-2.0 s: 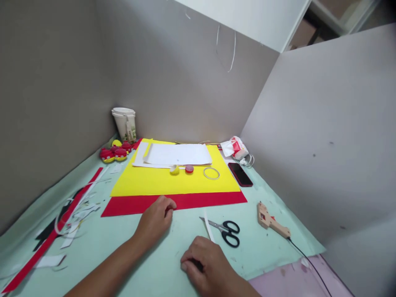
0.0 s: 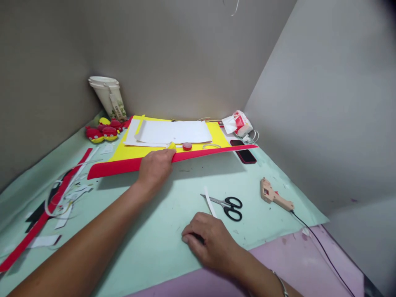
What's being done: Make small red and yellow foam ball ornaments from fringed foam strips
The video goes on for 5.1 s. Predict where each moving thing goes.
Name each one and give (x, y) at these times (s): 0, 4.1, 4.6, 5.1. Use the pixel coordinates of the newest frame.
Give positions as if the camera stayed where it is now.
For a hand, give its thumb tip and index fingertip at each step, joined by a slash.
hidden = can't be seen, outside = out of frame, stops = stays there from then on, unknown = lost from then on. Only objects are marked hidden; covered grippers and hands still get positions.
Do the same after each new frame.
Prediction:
stack of red and yellow foam sheets: (173, 150) (165, 143) (175, 155) (178, 160)
left hand: (167, 159)/(173, 154) (152, 157)/(162, 146) (164, 173)/(171, 170) (186, 183)/(181, 175)

